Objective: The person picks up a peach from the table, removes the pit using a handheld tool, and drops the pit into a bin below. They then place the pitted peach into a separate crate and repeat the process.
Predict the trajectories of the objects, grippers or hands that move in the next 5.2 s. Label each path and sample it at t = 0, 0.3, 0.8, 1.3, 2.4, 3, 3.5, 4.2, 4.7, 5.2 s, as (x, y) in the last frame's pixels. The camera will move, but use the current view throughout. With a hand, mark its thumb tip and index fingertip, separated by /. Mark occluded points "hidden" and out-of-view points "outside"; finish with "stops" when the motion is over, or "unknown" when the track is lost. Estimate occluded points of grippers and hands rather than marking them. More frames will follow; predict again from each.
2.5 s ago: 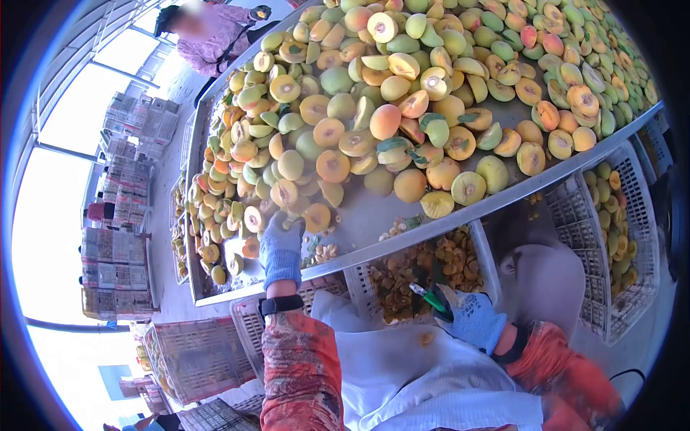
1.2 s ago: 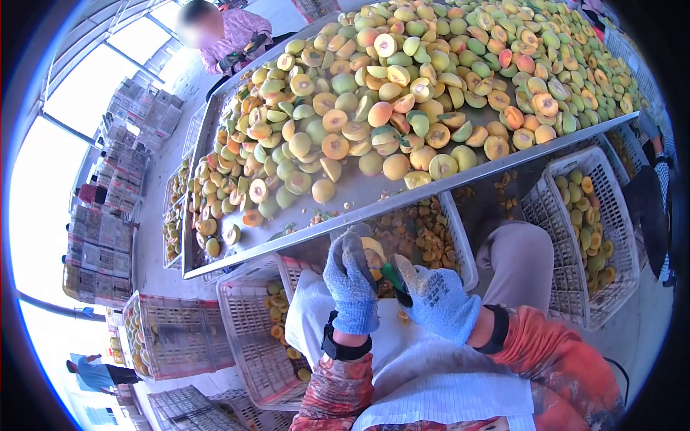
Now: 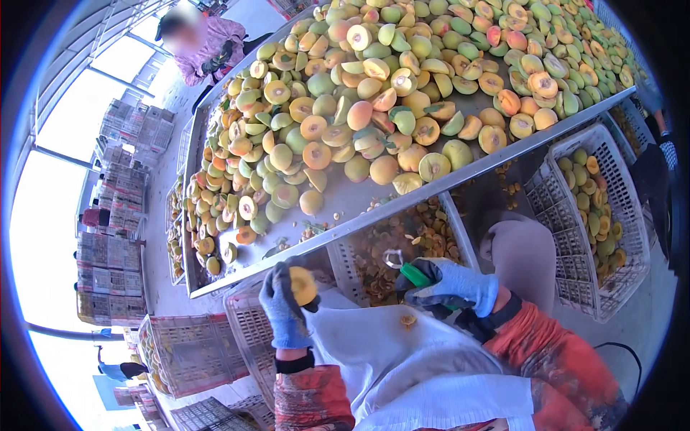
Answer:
green-handled pitting tool: (413, 274) (416, 270) (415, 268) (397, 296) (405, 334) (399, 339) (398, 333) (401, 286) (393, 301) (384, 320)
yellow peach half: (312, 201) (312, 201) (304, 217) (352, 280) (385, 318) (382, 314) (386, 305) (378, 282) (368, 288) (366, 293)
left hand: (290, 271)/(296, 264) (263, 253)/(253, 242) (303, 211)/(308, 196) (330, 273)/(351, 257) (366, 297)/(378, 288) (373, 296)/(382, 287) (381, 286)/(389, 280) (392, 279)/(379, 244) (350, 269)/(368, 259) (349, 273)/(366, 262)
right hand: (412, 295)/(403, 283) (421, 284)/(426, 266) (415, 288)/(419, 267) (403, 315)/(404, 284) (407, 348)/(409, 321) (398, 370)/(394, 354) (395, 362)/(392, 347) (398, 302)/(392, 283) (404, 317)/(403, 287) (393, 336)/(389, 308)

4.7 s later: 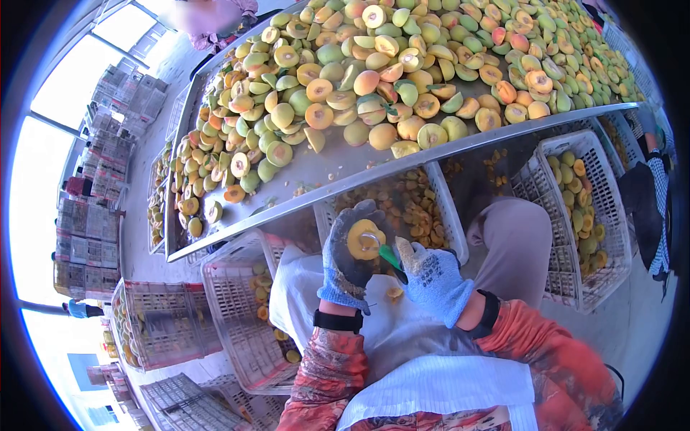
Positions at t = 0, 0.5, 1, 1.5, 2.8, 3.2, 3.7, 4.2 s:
green-handled pitting tool: (388, 256) (379, 275) (504, 143) (403, 12) (424, 86) (446, 206) (393, 250) (402, 259)
orange-pink peach half: (367, 83) (367, 83) (367, 83) (367, 83) (360, 120) (329, 150) (368, 243) (378, 251)
left hand: (349, 216)/(367, 209) (348, 219)/(365, 211) (177, 316)/(172, 310) (237, 107)/(225, 94) (362, 119)/(344, 88) (311, 135)/(325, 121) (353, 214)/(376, 212) (365, 215)/(393, 219)
right hand: (399, 274)/(399, 242) (387, 293)/(384, 262) (499, 170)/(494, 134) (402, 23)/(399, 3) (420, 107)/(419, 78) (449, 226)/(452, 196) (395, 271)/(406, 245) (404, 282)/(412, 249)

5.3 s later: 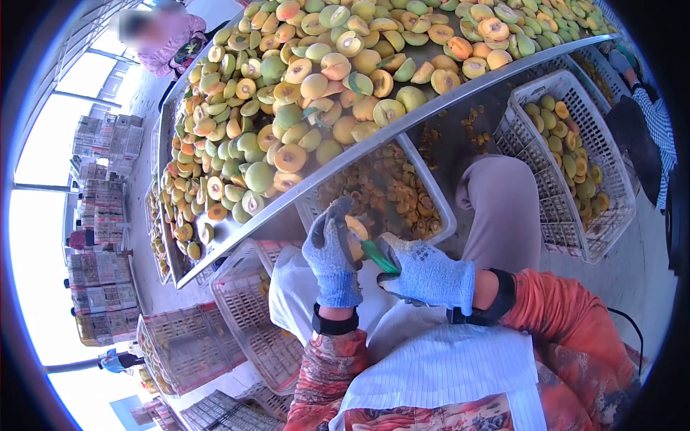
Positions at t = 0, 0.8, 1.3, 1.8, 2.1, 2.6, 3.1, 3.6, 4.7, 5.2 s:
green-handled pitting tool: (376, 255) (368, 255) (376, 215) (373, 224) (360, 230) (356, 253) (392, 210) (376, 225) (390, 227) (390, 234)
orange-pink peach half: (356, 234) (350, 235) (308, 214) (353, 236) (338, 225) (281, 250) hidden hidden hidden hidden
orange peach half: (290, 158) (290, 158) (290, 158) (290, 158) (290, 158) (290, 158) (284, 188) (278, 224) (344, 238) (368, 259)
left hand: (335, 215)/(338, 206) (337, 206)/(342, 202) (290, 194)/(308, 182) (327, 212)/(357, 206) (329, 214)/(336, 197) (254, 234)/(269, 221) (299, 159)/(260, 137) (259, 209)/(278, 197) (318, 232)/(332, 221) (358, 237)/(369, 225)
right hand: (387, 272)/(382, 237) (372, 288)/(369, 269) (376, 236)/(365, 231) (374, 244)/(372, 214) (382, 247)/(378, 228) (363, 270)/(359, 242) (391, 229)/(392, 200) (374, 243)/(380, 222) (390, 241)/(392, 214) (398, 248)/(391, 215)

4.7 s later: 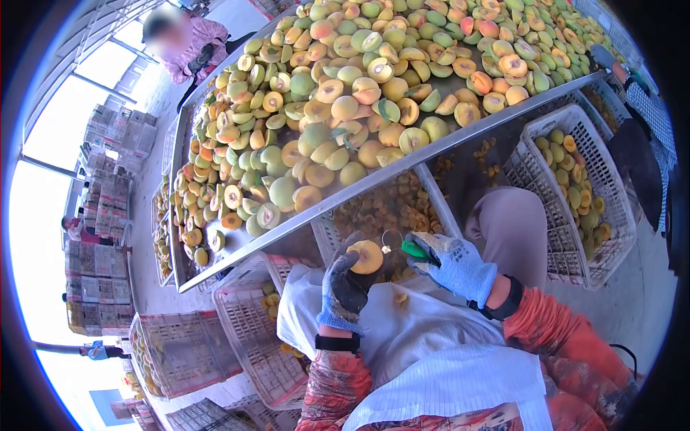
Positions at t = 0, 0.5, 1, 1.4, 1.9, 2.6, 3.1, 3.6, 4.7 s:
green-handled pitting tool: (413, 249) (412, 256) (411, 258) (398, 270) (398, 279) (402, 274) (399, 272) (403, 255) (405, 237)
orange peach half: (365, 258) (390, 278) (361, 251) (377, 265) (378, 270) (384, 266) (380, 255) (387, 241) (370, 229)
left hand: (341, 250)/(354, 240) (382, 256)/(391, 247) (347, 244)/(363, 227) (361, 243)/(377, 236) (360, 248)/(370, 239) (367, 241)/(381, 236) (356, 236)/(364, 233) (371, 221)/(379, 224) (351, 213)/(369, 204)
right hand: (413, 262)/(415, 237) (418, 270)/(414, 238) (409, 274)/(413, 249) (401, 287)/(411, 273) (398, 295)/(404, 284) (404, 286)/(408, 268) (398, 270)/(391, 281) (404, 253)/(400, 273) (412, 253)/(411, 223)

